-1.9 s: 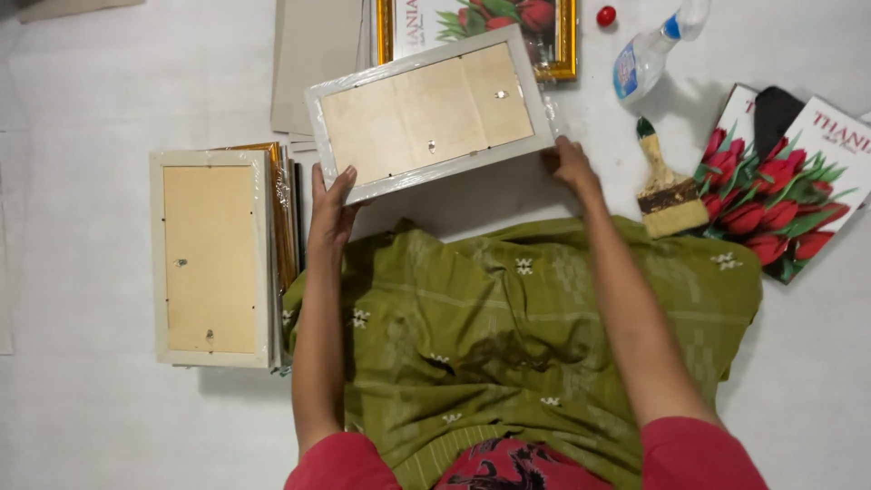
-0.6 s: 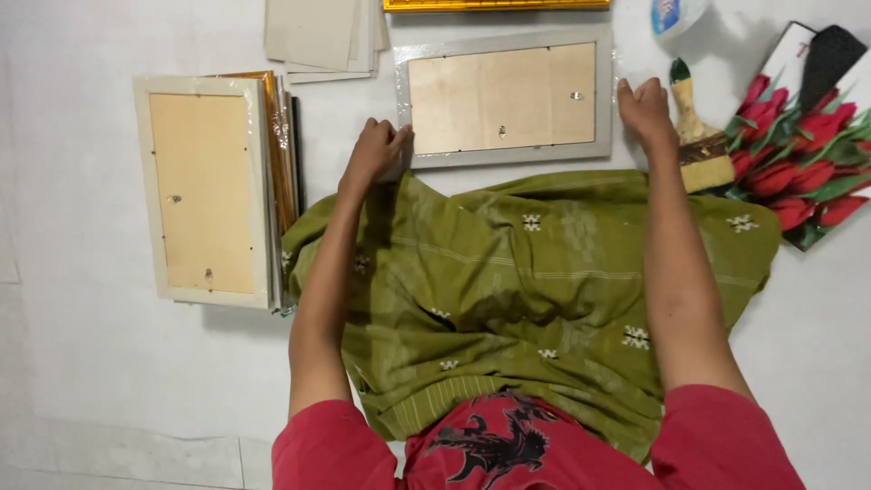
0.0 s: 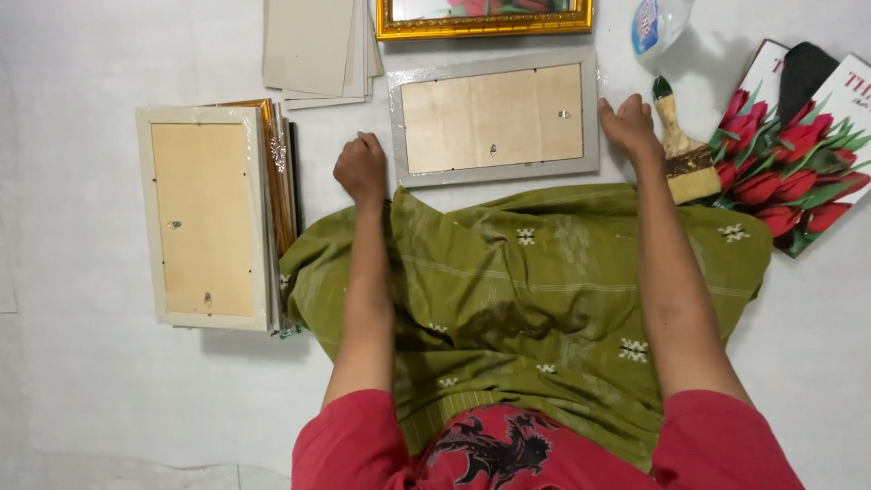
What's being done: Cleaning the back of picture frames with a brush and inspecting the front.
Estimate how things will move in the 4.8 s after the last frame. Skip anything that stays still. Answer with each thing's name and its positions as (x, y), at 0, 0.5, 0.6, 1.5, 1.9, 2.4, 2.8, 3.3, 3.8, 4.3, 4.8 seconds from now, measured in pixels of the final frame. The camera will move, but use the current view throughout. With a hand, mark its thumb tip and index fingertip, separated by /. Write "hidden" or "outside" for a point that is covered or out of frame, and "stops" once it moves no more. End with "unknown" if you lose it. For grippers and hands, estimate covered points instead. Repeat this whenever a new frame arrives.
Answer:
wooden paintbrush with green tip: (682, 150) (682, 150) (682, 150) (682, 150) (682, 150) (661, 143) (589, 70) (548, 80) (550, 110) (571, 145) (562, 113)
left hand: (362, 137)/(369, 158) (358, 136)/(364, 154) (357, 135)/(364, 155) (348, 125)/(348, 147) (353, 140)/(361, 162) (352, 147)/(359, 168) stops
right hand: (599, 105)/(619, 116) (595, 102)/(617, 114) (587, 106)/(617, 114) (573, 111)/(609, 111) (574, 103)/(606, 109) (640, 155)/(676, 138) (588, 82)/(591, 59) (559, 99)/(546, 70) (552, 119)/(544, 100) (572, 169)/(563, 147) (554, 131)/(557, 112)

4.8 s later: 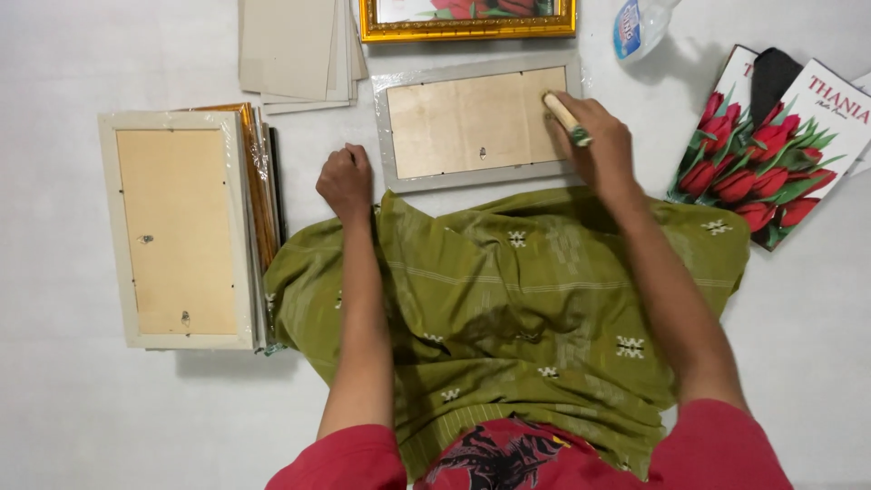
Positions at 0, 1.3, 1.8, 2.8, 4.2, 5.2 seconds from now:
wooden paintbrush with green tip: (562, 117) (468, 189) (505, 80) (453, 138) (386, 113) (405, 151)
right hand: (547, 133)/(549, 114) (470, 188)/(455, 178) (499, 95)/(494, 63) (464, 146)/(445, 139) (391, 115)/(376, 99) (402, 163)/(414, 156)

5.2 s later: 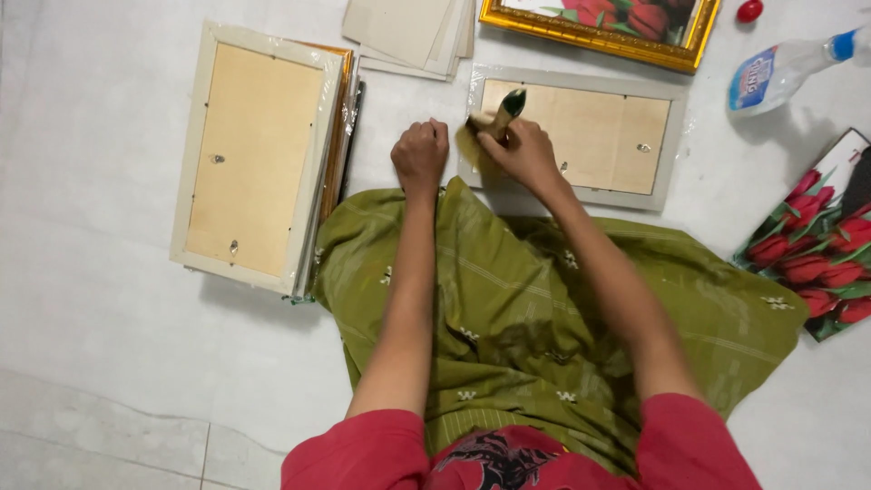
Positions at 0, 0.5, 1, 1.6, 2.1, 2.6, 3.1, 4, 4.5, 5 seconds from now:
wooden paintbrush with green tip: (490, 131) (564, 168) (670, 183) (661, 190) (462, 175) (582, 178) (572, 185) (612, 147) (726, 63) (576, 96)
left hand: (432, 123)/(434, 142) (454, 123)/(436, 144) (466, 125)/(435, 143) (455, 120)/(437, 144) (435, 121)/(434, 143) (434, 119)/(435, 140) (436, 115)/(437, 136) stops
right hand: (482, 143)/(495, 138) (548, 179)/(558, 185) (668, 174)/(666, 178) (647, 186)/(650, 188) (463, 190)/(460, 163) (563, 183)/(574, 164) (567, 201)/(568, 162) (595, 147)/(589, 159) (707, 70)/(717, 66) (559, 91)/(561, 103)

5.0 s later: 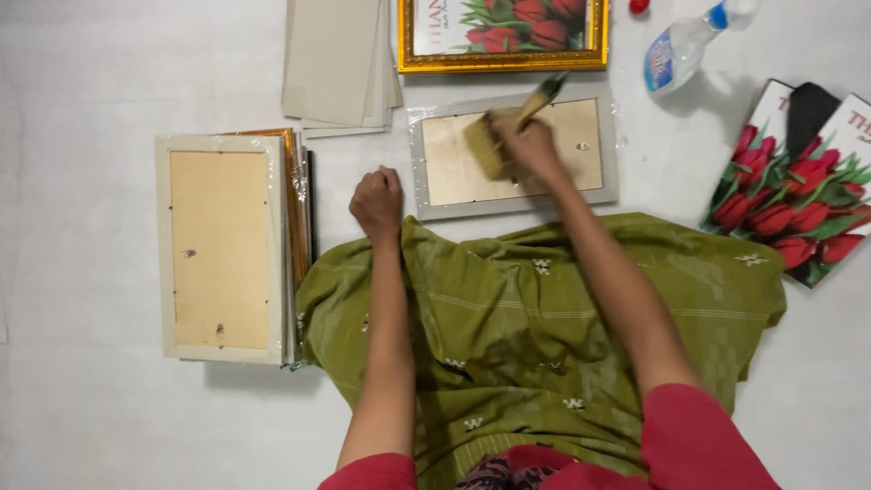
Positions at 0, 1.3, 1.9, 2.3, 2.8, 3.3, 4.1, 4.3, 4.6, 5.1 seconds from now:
wooden paintbrush with green tip: (506, 131) (413, 115) (435, 194) (435, 214) (508, 240) (564, 194) (581, 138) (624, 107) (561, 124) (551, 81)
right hand: (488, 130)/(497, 138) (404, 129)/(414, 125) (439, 204)/(427, 184) (433, 228)/(423, 205) (506, 242)/(497, 219) (548, 211)/(556, 188) (558, 142)/(565, 148) (610, 106)/(609, 111) (565, 136)/(565, 127) (546, 92)/(551, 87)

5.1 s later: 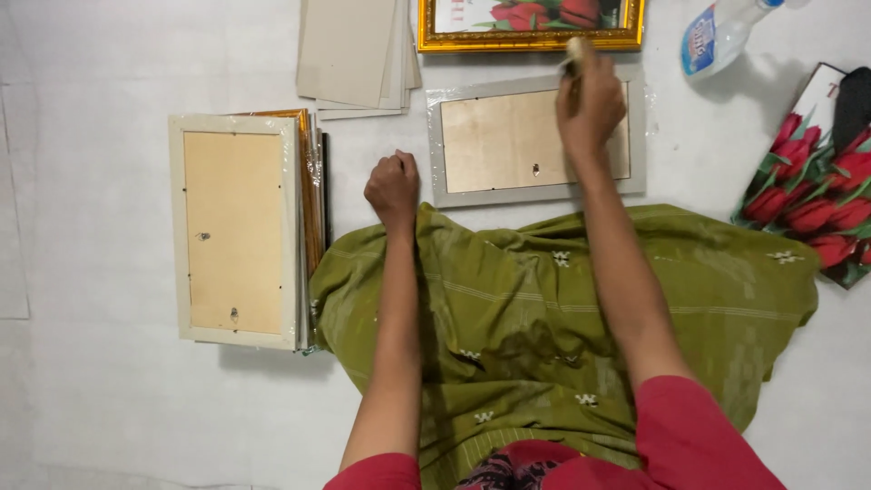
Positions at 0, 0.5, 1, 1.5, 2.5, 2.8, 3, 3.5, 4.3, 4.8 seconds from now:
wooden paintbrush with green tip: (573, 59) (518, 70) (442, 89) (475, 151) (591, 153) (503, 177) (603, 114) (445, 170) (462, 154) (586, 92)
right hand: (567, 71)/(572, 65) (506, 68)/(513, 74) (445, 100)/(438, 66) (471, 160)/(463, 128) (582, 164)/(590, 141) (502, 188)/(499, 162) (584, 130)/(588, 100) (435, 183)/(449, 181) (461, 164)/(464, 154) (578, 106)/(587, 72)

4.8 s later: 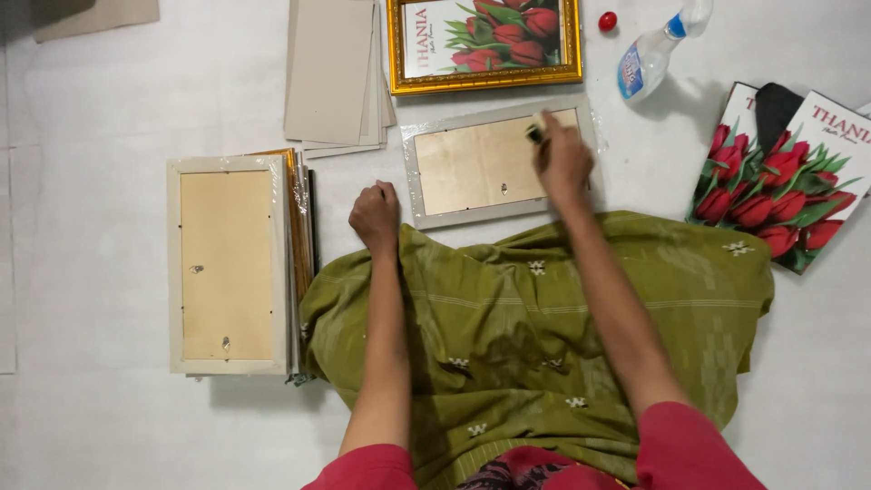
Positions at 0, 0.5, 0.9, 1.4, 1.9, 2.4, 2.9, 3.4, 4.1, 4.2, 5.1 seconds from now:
wooden paintbrush with green tip: (542, 132) (497, 161) (578, 116) (505, 110) (432, 128) (419, 146) (505, 139) (484, 193) (516, 159) (475, 179) (506, 189)
right hand: (537, 143)/(541, 116) (473, 162)/(478, 174) (574, 122)/(578, 102) (511, 117)/(507, 91) (432, 138)/(428, 115) (427, 152)/(412, 131) (491, 154)/(488, 132) (484, 203)/(472, 181) (516, 170)/(505, 147) (482, 189)/(460, 170) (504, 203)/(480, 174)

